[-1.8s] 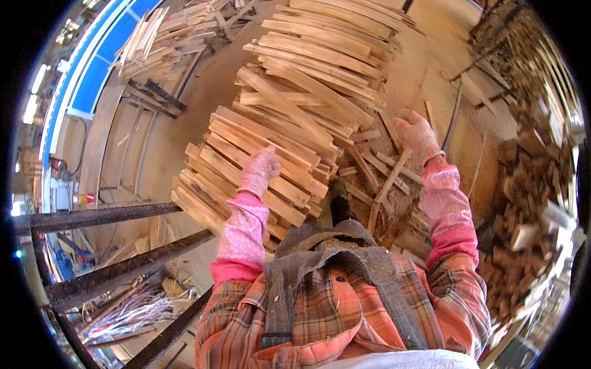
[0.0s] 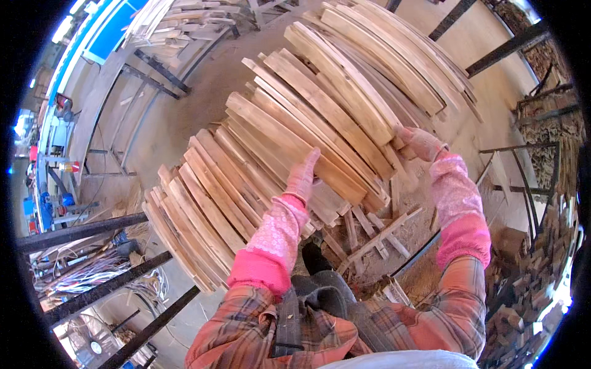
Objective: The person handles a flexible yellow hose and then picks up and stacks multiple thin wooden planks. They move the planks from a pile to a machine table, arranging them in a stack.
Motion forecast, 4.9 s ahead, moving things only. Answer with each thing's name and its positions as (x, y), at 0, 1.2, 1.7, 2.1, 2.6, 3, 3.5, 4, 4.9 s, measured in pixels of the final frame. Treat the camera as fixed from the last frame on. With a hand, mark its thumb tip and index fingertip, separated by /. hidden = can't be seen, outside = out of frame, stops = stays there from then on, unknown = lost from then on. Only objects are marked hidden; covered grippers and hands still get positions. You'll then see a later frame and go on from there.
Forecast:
bundle of thin wooden planks: (319, 118) (313, 133) (292, 168) (257, 203) (263, 197) (245, 217) outside hidden hidden
left hand: (319, 153)/(317, 155) (283, 161)/(292, 155) (274, 200)/(284, 195) (235, 229)/(255, 222) (244, 224)/(259, 220) (231, 245)/(242, 238) outside/(236, 350) unknown
right hand: (392, 132)/(394, 132) (348, 153)/(346, 152) (322, 195)/(323, 182) (284, 226)/(282, 215) (291, 220)/(289, 213) (272, 247)/(269, 236) outside/(299, 367) unknown

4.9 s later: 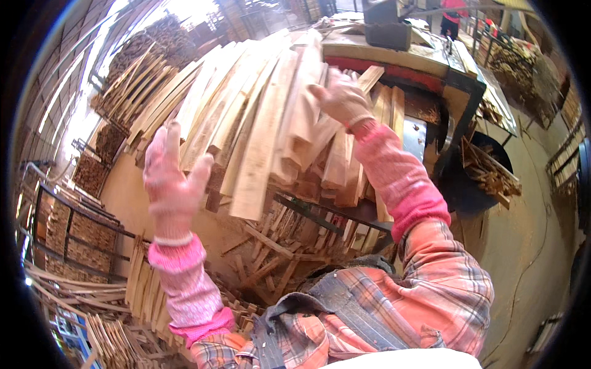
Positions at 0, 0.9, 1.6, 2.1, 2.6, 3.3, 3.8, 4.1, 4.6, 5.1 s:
left hand: (205, 157)/(175, 124) (282, 270)/(275, 266) (301, 355)/(306, 352) (301, 343)/(301, 335) (282, 322)/(281, 324) (266, 358)/(270, 352) (270, 355)/(275, 349) (258, 353)/(266, 350) (254, 361)/(261, 359) (257, 362)/(262, 357)
right hand: (310, 85)/(335, 76) (262, 114)/(256, 97) (239, 302)/(244, 299) (240, 314)/(237, 301) (244, 321)/(246, 311) (248, 323)/(254, 314) (243, 328)/(253, 321) (246, 328)/(255, 317) (250, 337)/(261, 326) (255, 333)/(266, 327)

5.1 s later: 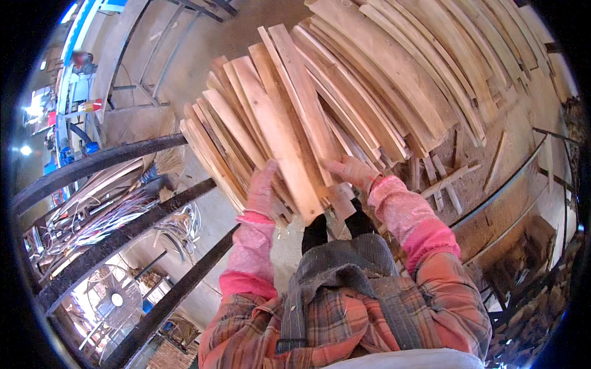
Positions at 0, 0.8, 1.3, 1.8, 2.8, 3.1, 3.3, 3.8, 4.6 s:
bundle of thin wooden planks: (284, 125) (273, 134) (274, 151) (290, 153) hidden hidden hidden hidden hidden
bundle of thin wooden planks: (217, 157) (217, 157) (217, 157) hidden hidden hidden hidden hidden (238, 163)
left hand: (268, 163)/(277, 159) (263, 164)/(258, 157) (267, 187)/(263, 174) (243, 225)/(257, 215) unknown
right hand: (324, 164)/(329, 169) (308, 152)/(305, 147) (296, 178)/(301, 159) (280, 272)/(294, 207) unknown

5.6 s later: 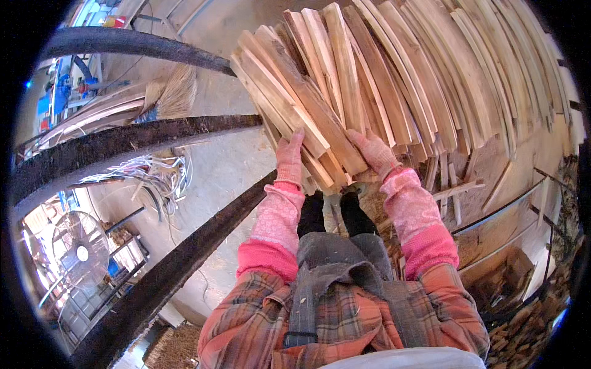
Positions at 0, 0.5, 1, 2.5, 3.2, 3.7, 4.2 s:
bundle of thin wooden planks: (300, 111) (303, 107) (315, 99) hidden outside outside outside
left hand: (298, 130)/(295, 135) (326, 135)/(312, 131) (325, 122)/(302, 117) unknown
right hand: (348, 134)/(352, 133) (361, 133)/(352, 130) (351, 137)/(347, 140) unknown

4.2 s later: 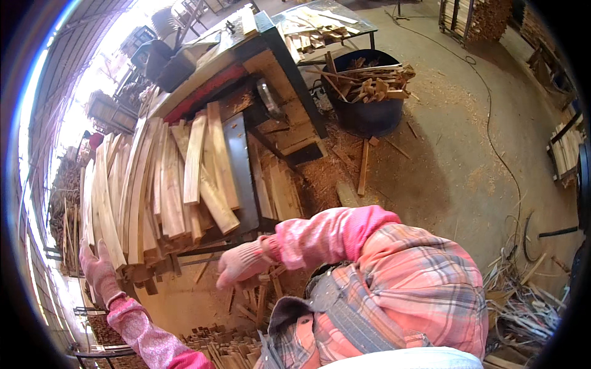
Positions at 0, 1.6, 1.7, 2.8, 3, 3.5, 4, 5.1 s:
left hand: (97, 243)/(83, 240) (176, 226)/(182, 217) (174, 229)/(180, 218) (215, 202)/(192, 216) (217, 196)/(185, 211) (213, 182)/(186, 204) (212, 180)/(184, 201) (222, 213)/(208, 218)
right hand: (222, 288)/(235, 287) (289, 134)/(292, 141) (270, 139)/(273, 146) (313, 134)/(321, 138) (355, 129)/(351, 133) (339, 131)/(338, 134) (329, 135)/(325, 138) (212, 176)/(225, 189)

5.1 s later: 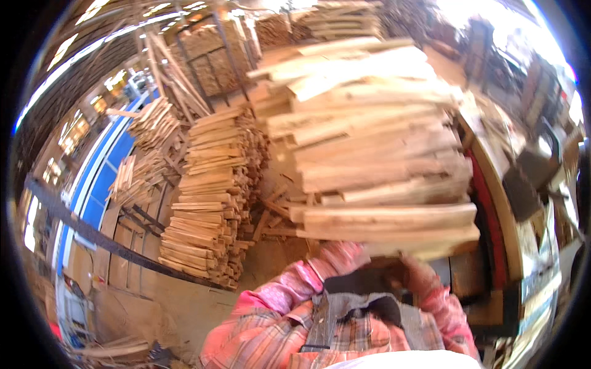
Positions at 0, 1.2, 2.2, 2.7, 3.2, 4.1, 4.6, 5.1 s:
left hand: (362, 262)/(363, 241) (357, 237)/(371, 247) (384, 246)/(394, 239) (391, 247)/(398, 221) (390, 252)/(400, 225) (389, 250)/(398, 225) (387, 254)/(394, 230) (380, 254)/(389, 228)
right hand: (404, 254)/(390, 260) (387, 241)/(382, 242) (451, 261)/(446, 256) (558, 180)/(565, 175) (550, 190)/(560, 185) (488, 215)/(490, 206) (454, 186)/(454, 184) (457, 191)/(457, 188)

